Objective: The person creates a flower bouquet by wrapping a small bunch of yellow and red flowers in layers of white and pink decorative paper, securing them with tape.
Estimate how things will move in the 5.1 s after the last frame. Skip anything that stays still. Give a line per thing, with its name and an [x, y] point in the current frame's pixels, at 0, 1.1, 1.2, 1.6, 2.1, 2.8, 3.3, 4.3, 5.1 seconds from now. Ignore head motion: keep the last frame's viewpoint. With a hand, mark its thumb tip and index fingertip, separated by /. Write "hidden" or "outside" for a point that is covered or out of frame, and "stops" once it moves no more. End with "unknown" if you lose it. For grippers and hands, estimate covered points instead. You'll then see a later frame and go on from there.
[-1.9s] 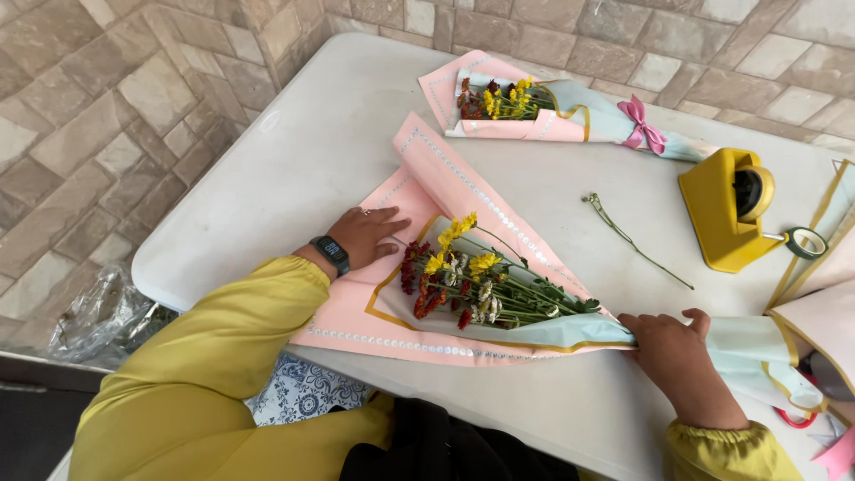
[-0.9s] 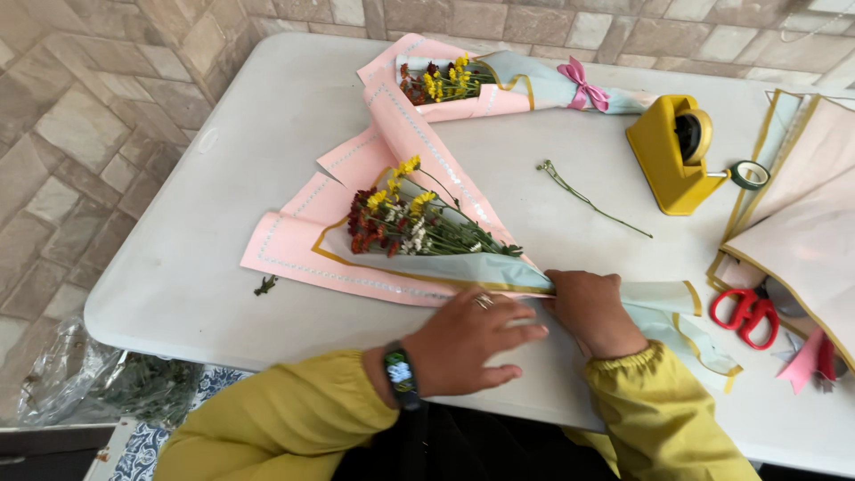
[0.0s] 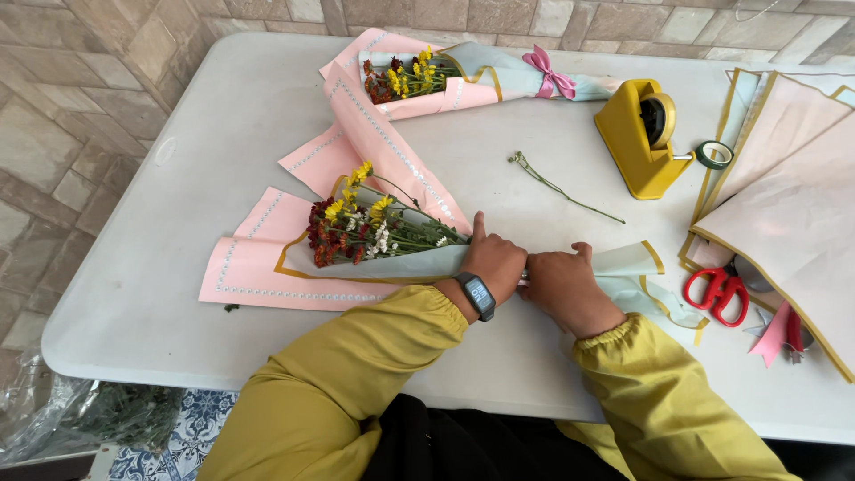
flower bouquet in pink and pale blue paper: [401, 234] [418, 233] [418, 229] stops
left hand: [508, 266]/[512, 264] [515, 252]/[523, 256] [517, 253]/[523, 259] [520, 254]/[526, 260] [521, 257]/[525, 262] [520, 255]/[525, 260] [512, 254]/[523, 248] [516, 245]/[523, 251] [519, 249]/[525, 255]
right hand: [526, 291]/[535, 282] [547, 278]/[546, 251] [551, 286]/[555, 250] [689, 138]/[692, 169] [699, 143]/[681, 156] [680, 176]/[669, 187] [694, 186]/[688, 192] [533, 272]/[550, 261] [550, 275]/[550, 264]

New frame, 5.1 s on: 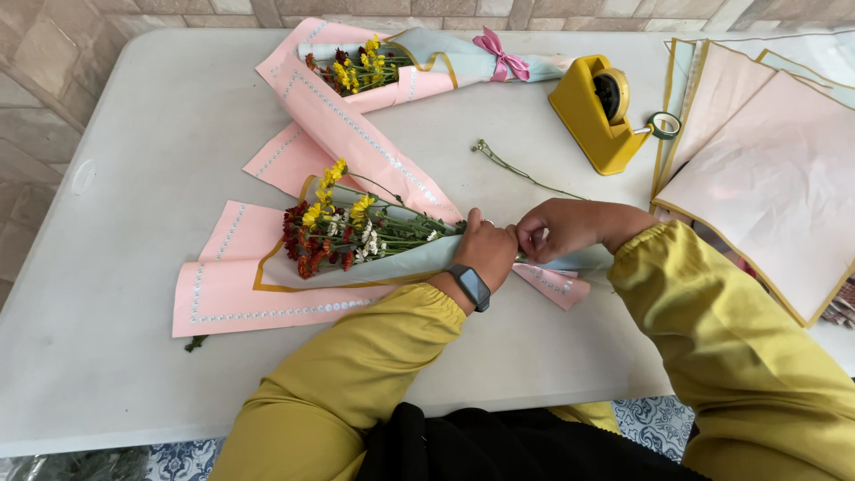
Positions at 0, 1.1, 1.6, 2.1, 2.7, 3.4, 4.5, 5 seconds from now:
left hand: [497, 241]/[504, 247] [505, 249]/[506, 245] [507, 274]/[510, 239] [499, 251]/[512, 230] [511, 252]/[511, 239] [507, 250]/[529, 222] [508, 254]/[532, 243] [505, 251]/[536, 238]
right hand: [532, 266]/[530, 255] [528, 245]/[529, 246] [529, 250]/[523, 245] [527, 247]/[531, 227] [524, 269]/[533, 246] [531, 266]/[541, 249] [655, 116]/[645, 126] [639, 153]/[634, 163]

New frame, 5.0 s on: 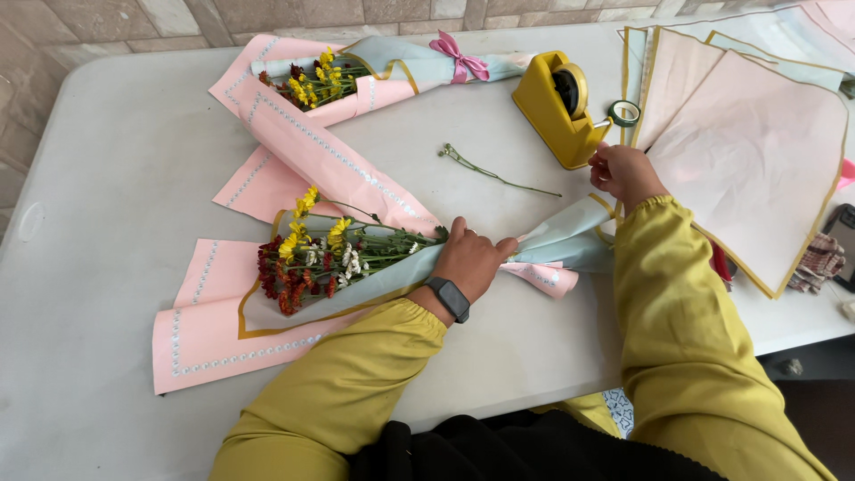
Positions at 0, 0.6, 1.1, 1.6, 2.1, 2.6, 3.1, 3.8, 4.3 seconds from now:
left hand: [481, 255]/[510, 239] [480, 249]/[491, 236] [479, 256]/[478, 254] [483, 248]/[484, 235] [482, 251]/[484, 234] [482, 249]/[483, 242] [481, 246]/[484, 242] [481, 246]/[486, 241] [486, 257]/[495, 241]
right hand: [600, 145]/[597, 155] [597, 161]/[599, 161] [501, 266]/[504, 262] [497, 269]/[501, 230] [504, 277]/[509, 269] [500, 269]/[508, 253] [519, 263]/[510, 257] [501, 242]/[501, 238] [503, 254]/[497, 250]

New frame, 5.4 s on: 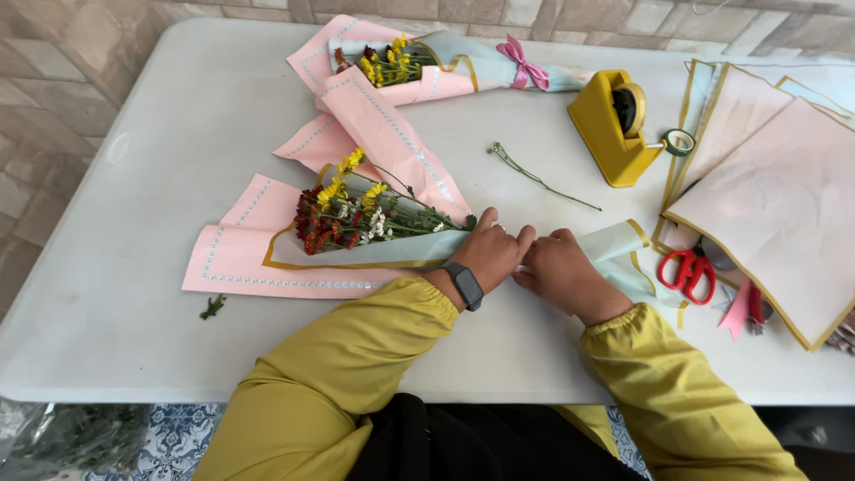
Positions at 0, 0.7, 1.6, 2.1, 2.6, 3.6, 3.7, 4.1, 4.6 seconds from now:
flower bouquet in pink and pale blue paper: [402, 222] [368, 231] [478, 268] [483, 269] [476, 276] [516, 254] [522, 250] [490, 240] [446, 220]
left hand: [504, 246]/[523, 231] [435, 267]/[443, 263] [257, 232]/[254, 211] [324, 224]/[337, 218] [314, 285]/[315, 260] [351, 209]/[349, 210] [356, 208]/[352, 209] [303, 202]/[303, 202] [251, 197]/[242, 178]
right hand: [515, 278]/[532, 274] [471, 307]/[481, 303] [606, 307]/[601, 297] [616, 299]/[609, 291] [603, 294]/[594, 266] [615, 301]/[613, 279] [610, 300]/[612, 291] [571, 289]/[559, 274] [523, 262]/[509, 242]

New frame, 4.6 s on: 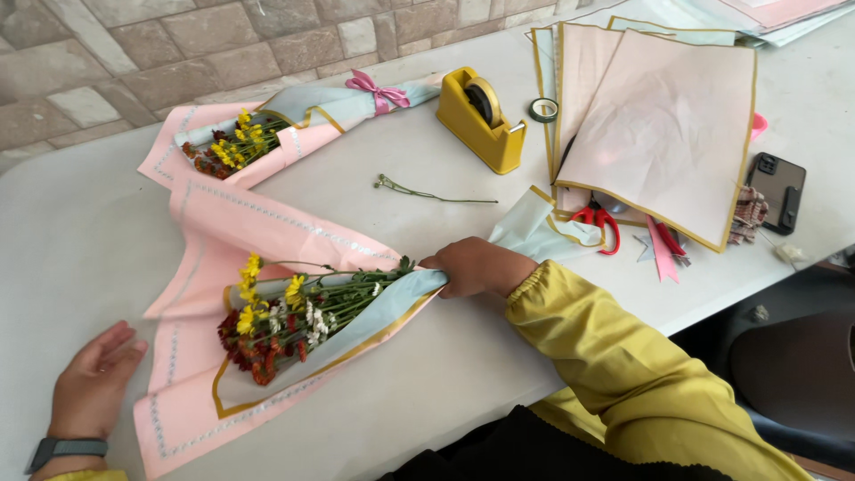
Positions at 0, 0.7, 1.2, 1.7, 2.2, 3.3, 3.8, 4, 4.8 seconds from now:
flower bouquet in pink and pale blue paper: [331, 305] [335, 298] [345, 284] [345, 291] [262, 400] stops
translucent pale pink wrapping sheet with gold border: [664, 136] [664, 136] [664, 136] [637, 126] [324, 280] [140, 462] outside outside outside
left hand: [140, 345]/[126, 327] [428, 295]/[426, 250] [428, 287]/[430, 258] [462, 306]/[448, 239] [33, 439]/[156, 369] outside [333, 446]/[272, 425] [283, 446]/[270, 439] outside
right hand: [442, 292]/[423, 276] [445, 294]/[438, 262] [629, 212]/[634, 148] [658, 175]/[643, 138] [358, 372]/[329, 387] [334, 388]/[328, 385] [297, 403]/[295, 406] [304, 394]/[289, 397] [366, 325]/[334, 327]

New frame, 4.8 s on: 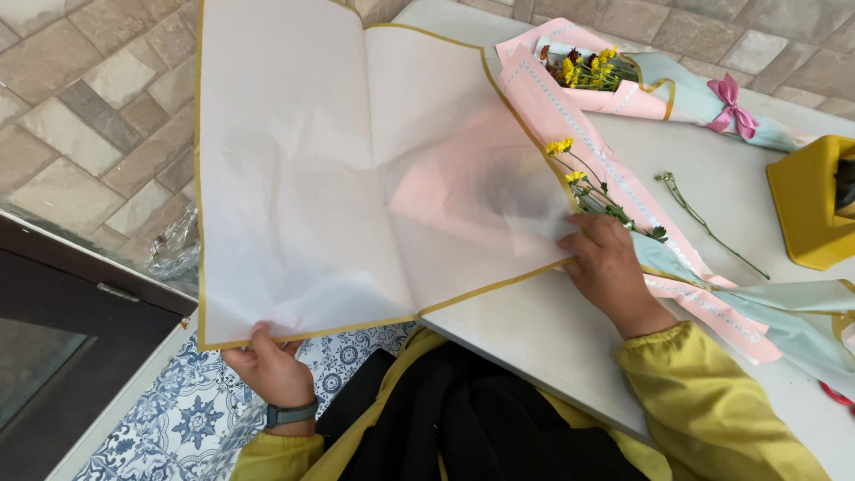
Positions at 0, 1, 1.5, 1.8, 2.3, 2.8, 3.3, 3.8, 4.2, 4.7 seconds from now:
flower bouquet in pink and pale blue paper: [594, 211] hidden hidden hidden [633, 217] [637, 230] [604, 205] [577, 203] [573, 203] [567, 184]
translucent pale pink wrapping sheet with gold border: [374, 180] [423, 182] [553, 196] [613, 221] [599, 238] [599, 238] [566, 233] [554, 238] stops
left hand: [259, 324]/[246, 330] [494, 296]/[496, 262] [616, 343]/[615, 299] [668, 380]/[666, 329] [444, 163]/[494, 166] [479, 256]/[450, 207] [494, 343]/[506, 297] [480, 385]/[496, 328] [435, 162]/[441, 158] [457, 150]/[474, 118]

